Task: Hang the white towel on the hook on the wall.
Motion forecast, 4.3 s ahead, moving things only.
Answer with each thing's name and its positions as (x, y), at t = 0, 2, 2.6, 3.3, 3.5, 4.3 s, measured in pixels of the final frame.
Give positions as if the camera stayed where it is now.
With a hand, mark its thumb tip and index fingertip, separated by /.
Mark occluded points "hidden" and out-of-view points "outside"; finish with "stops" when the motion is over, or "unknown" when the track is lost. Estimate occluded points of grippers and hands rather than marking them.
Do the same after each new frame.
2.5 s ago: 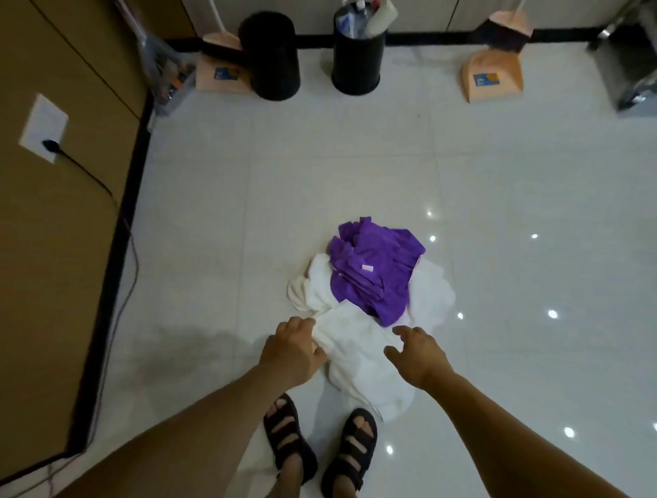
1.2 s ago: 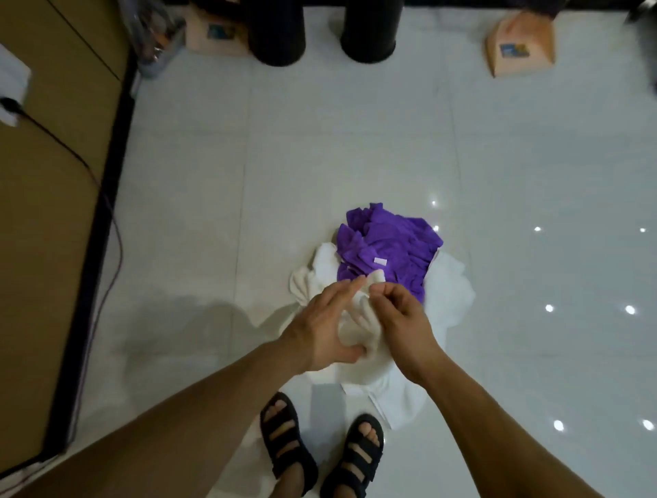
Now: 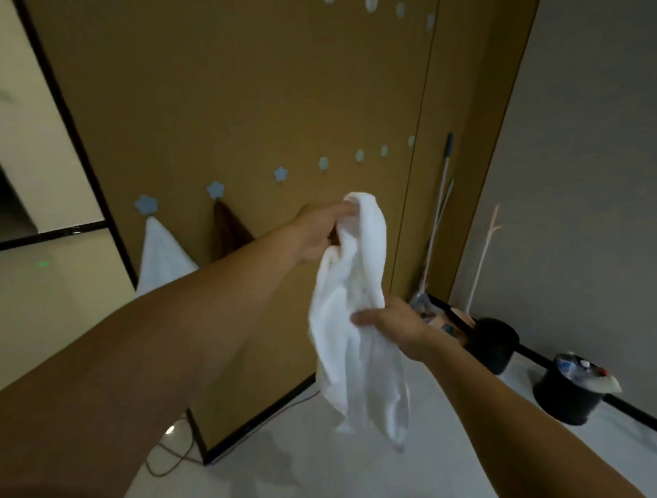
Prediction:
white towel: (357, 318) (232, 285) (232, 295) (234, 253) (206, 221) (93, 66)
left hand: (358, 214)/(357, 220) (132, 214)/(132, 198) (135, 218)/(137, 208) (122, 193)/(112, 207) (79, 142)/(72, 152) outside
right hand: (349, 320)/(353, 309) (321, 227)/(320, 218) (303, 239)/(311, 247) (294, 172)/(295, 182) (273, 135)/(256, 121) outside

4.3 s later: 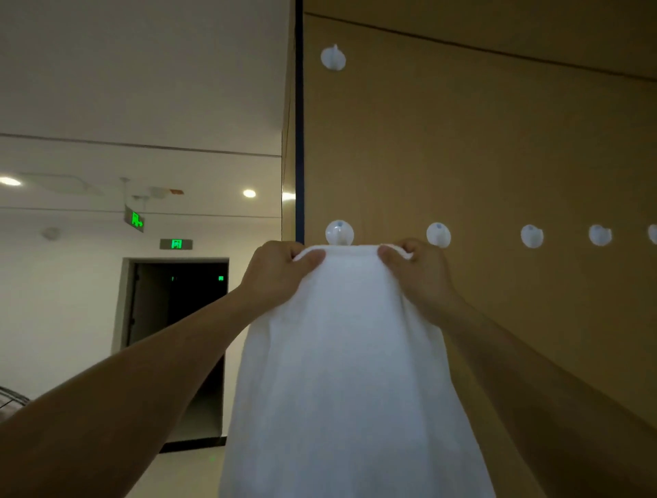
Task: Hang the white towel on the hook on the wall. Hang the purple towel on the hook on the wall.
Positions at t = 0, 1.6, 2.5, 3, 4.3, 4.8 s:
white towel: (351, 375) (350, 348) (361, 370) (427, 449) stops
left hand: (320, 248)/(314, 271) (341, 248)/(331, 240) (352, 421)/(350, 418) outside unknown
right hand: (384, 246)/(385, 258) (333, 268)/(345, 253) (367, 393)/(387, 374) outside unknown

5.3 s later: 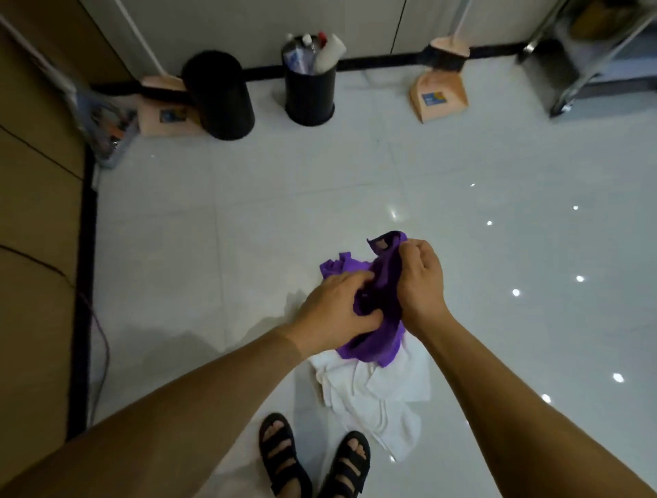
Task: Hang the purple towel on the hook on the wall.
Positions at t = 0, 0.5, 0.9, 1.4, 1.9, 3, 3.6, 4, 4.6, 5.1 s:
purple towel: (378, 303) (269, 152) hidden hidden hidden hidden hidden hidden hidden hidden
left hand: (382, 313)/(377, 289) (348, 233)/(331, 201) unknown

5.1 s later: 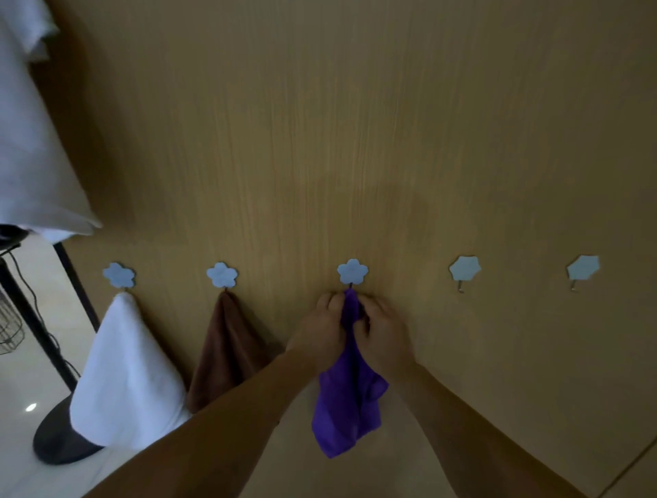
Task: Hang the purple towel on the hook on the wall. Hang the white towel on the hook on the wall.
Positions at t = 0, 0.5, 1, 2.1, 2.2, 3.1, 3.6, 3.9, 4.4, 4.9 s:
purple towel: (347, 385) (347, 381) (337, 373) outside stops
left hand: (341, 320)/(345, 295) (339, 337)/(346, 319) (333, 374)/(332, 358) outside unknown
right hand: (361, 318)/(353, 292) (362, 339)/(356, 321) (363, 375)/(365, 352) unknown

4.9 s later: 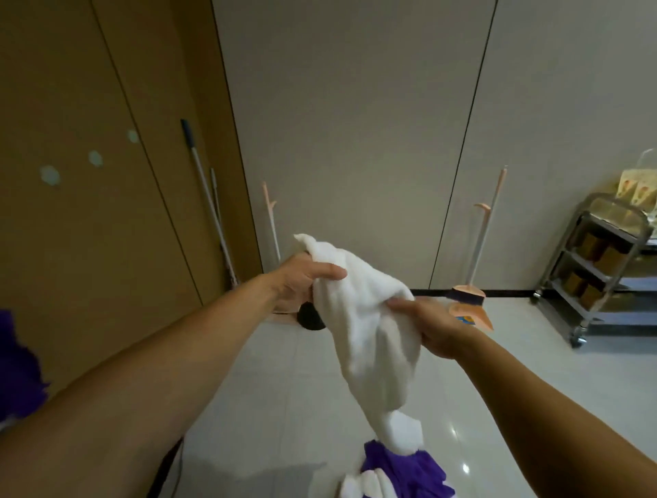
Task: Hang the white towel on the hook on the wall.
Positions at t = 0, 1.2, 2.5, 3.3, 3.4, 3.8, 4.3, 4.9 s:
white towel: (370, 334) (254, 350) (85, 300) outside outside outside outside outside
left hand: (346, 276)/(344, 268) (143, 288)/(157, 295) outside outside outside unknown
right hand: (384, 304)/(382, 306) (316, 268)/(315, 276) (149, 218)/(171, 219) outside outside unknown

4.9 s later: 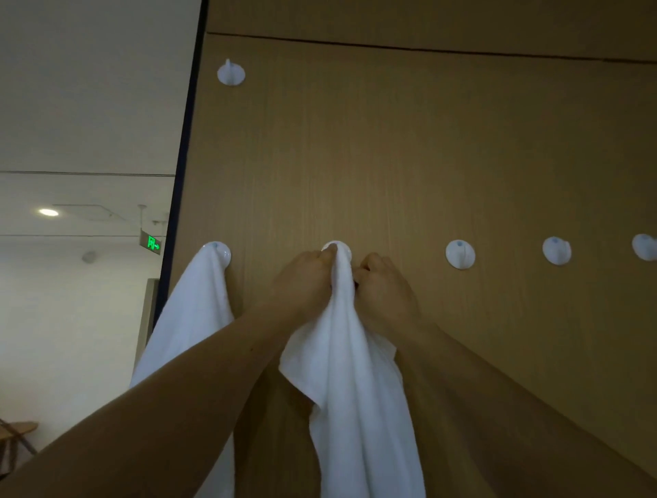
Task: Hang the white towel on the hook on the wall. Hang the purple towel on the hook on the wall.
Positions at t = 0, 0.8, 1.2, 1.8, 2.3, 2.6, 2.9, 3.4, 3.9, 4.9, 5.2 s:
white towel: (354, 380) (364, 412) (365, 416) (352, 382) (352, 382) hidden hidden hidden hidden hidden hidden
left hand: (328, 264)/(330, 252) (344, 317)/(350, 318) (355, 379)/(348, 366) (469, 469)/(446, 400) unknown
right hand: (347, 276)/(356, 290) (343, 321)/(351, 311) (364, 399)/(363, 364) (479, 481)/(498, 430) unknown

